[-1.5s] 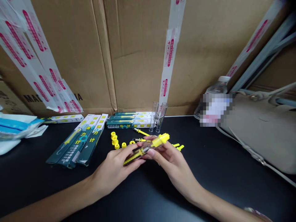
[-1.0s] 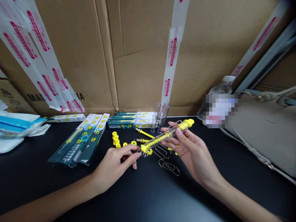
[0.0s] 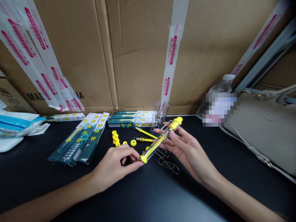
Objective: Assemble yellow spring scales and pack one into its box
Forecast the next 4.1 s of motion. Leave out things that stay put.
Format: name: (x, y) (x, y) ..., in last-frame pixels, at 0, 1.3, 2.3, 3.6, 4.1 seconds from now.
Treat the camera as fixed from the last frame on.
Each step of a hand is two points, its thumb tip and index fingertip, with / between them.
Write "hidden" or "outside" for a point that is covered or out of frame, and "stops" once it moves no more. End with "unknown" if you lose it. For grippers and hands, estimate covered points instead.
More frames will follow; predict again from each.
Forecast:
assembled yellow spring scale: (161, 140) (150, 147) (150, 149) (152, 153) (152, 152)
left hand: (142, 163)/(141, 163) (141, 166)/(137, 170) (140, 167)/(136, 171) (141, 172)/(140, 172) (140, 171)/(139, 172)
right hand: (168, 130)/(165, 124) (161, 139)/(150, 129) (165, 138)/(151, 129) (168, 142)/(153, 131) (167, 141)/(153, 130)

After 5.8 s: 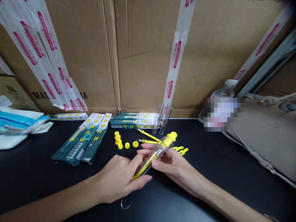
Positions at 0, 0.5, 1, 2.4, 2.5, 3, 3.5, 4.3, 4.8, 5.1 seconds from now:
assembled yellow spring scale: (154, 157) (170, 135) (167, 137) (166, 135) (168, 134) (179, 127) (181, 127) stops
small metal spring: hidden (146, 156) (140, 161) hidden hidden (141, 161) (141, 160) (146, 150) (148, 152) (148, 152)
left hand: (147, 175)/(141, 169) (144, 172)/(143, 174) (146, 170)/(144, 162) (142, 166)/(140, 172) (142, 166)/(141, 171) (139, 167)/(139, 159) (141, 163)/(143, 156) (144, 153)/(143, 150) (146, 174)/(149, 159) (157, 210)/(149, 157)
right hand: (151, 162)/(143, 147) (169, 134)/(165, 130) (168, 135)/(163, 131) (169, 131)/(162, 127) (171, 130)/(163, 123) (182, 123)/(173, 120) (185, 122)/(175, 118) (186, 122)/(178, 119) (185, 123)/(175, 121) (186, 123)/(175, 121)

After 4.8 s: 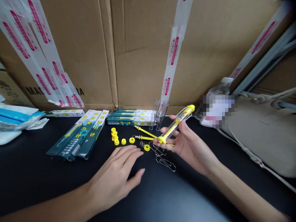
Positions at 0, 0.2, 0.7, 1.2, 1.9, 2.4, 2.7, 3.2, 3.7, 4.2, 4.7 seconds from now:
assembled yellow spring scale: (176, 124) (176, 124) (178, 123) (181, 121) (173, 129) (172, 129) (175, 126) (179, 137) (177, 141) stops
clear plastic tube: (162, 115) (162, 115) (162, 115) (162, 115) (162, 115) (162, 115) (162, 115) (158, 115) (131, 160) stops
left hand: (141, 168)/(144, 154) (151, 203)/(144, 153) (168, 209)/(174, 178) unknown
right hand: (179, 119)/(170, 117) (181, 119)/(170, 117) (183, 117)/(172, 116) (185, 116)/(175, 116) (172, 124)/(167, 124) (169, 125)/(166, 127) (170, 124)/(169, 125) (170, 126)/(169, 135) (168, 129)/(169, 142) stops

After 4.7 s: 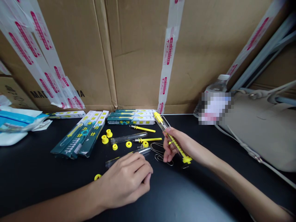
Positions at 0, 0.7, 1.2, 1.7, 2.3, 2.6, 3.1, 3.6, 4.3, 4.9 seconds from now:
assembled yellow spring scale: (172, 138) (151, 140) (155, 129) (180, 113) (169, 116) (166, 118) (170, 115) (168, 116) (168, 116) (185, 118)
clear plastic tube: (128, 157) (131, 160) (127, 150) (162, 113) (158, 115) (155, 118) (159, 115) (159, 116) (160, 115) (157, 115)
clear plastic tube: (129, 138) (129, 138) (129, 138) (129, 138) (132, 137) (133, 135) (143, 113) (153, 116) (155, 114) (152, 116)
yellow ring cap: (98, 178) (97, 178) (97, 179) (112, 170) (127, 162) stops
left hand: (150, 173)/(154, 176) (108, 187)/(118, 177) (100, 174)/(109, 175) (141, 165)/(138, 160) (123, 142)/(127, 126) (124, 136)/(127, 128) (144, 114)/(142, 105) (158, 113)/(155, 107) (157, 111)/(156, 105) (118, 141)/(130, 139)
right hand: (164, 128)/(165, 138) (145, 164)/(144, 150) (144, 148)/(147, 143) (161, 121)/(175, 120) (157, 123)/(166, 121) (154, 127)/(161, 123) (158, 124)/(164, 121) (158, 124)/(161, 120) (157, 124)/(161, 121) (165, 126)/(179, 129)

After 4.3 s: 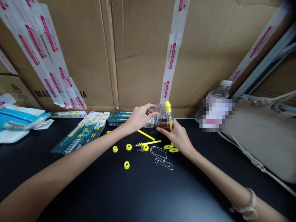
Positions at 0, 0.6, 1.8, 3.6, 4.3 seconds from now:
assembled yellow spring scale: (170, 120) (187, 123) (147, 142) (166, 132) (147, 147)
clear plastic tube: (161, 118) (154, 121) stops
yellow ring cap: (127, 165) (127, 165) (127, 165) hidden (138, 161)
yellow ring cap: (115, 149) (115, 149) (131, 149) (125, 146) (125, 146)
left hand: (158, 114)/(158, 108) (119, 143)/(131, 142) (133, 153)/(134, 142) outside (131, 154)/(131, 137)
right hand: (158, 127)/(162, 124) (166, 130)/(180, 134) (144, 151)/(145, 151) (151, 144)/(154, 141) (142, 163)/(139, 159)

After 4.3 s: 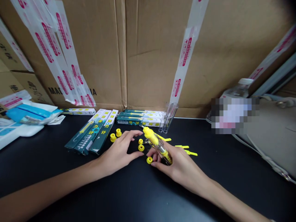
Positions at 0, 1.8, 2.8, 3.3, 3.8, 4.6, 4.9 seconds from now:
assembled yellow spring scale: (158, 146) (181, 133) (180, 131) (181, 131) (182, 137) (211, 101) (194, 106)
yellow ring cap: (149, 160) (146, 154) (146, 154) (146, 154) (146, 154) (146, 154) hidden
teal and white spring scale box: (142, 112) (142, 112) (144, 112) (146, 109) (140, 81) (138, 142) (125, 181)
left hand: (141, 152)/(142, 135) outside/(188, 212) (147, 121)/(147, 116) (147, 111)/(147, 107) (143, 87)/(133, 83) (146, 138)/(134, 121) (138, 173)/(140, 141)
right hand: (154, 163)/(150, 158) (171, 135)/(175, 149) (173, 134)/(183, 148) (173, 134)/(182, 148) (176, 128)/(172, 138) (215, 99)/(186, 107) (201, 98)/(176, 104)

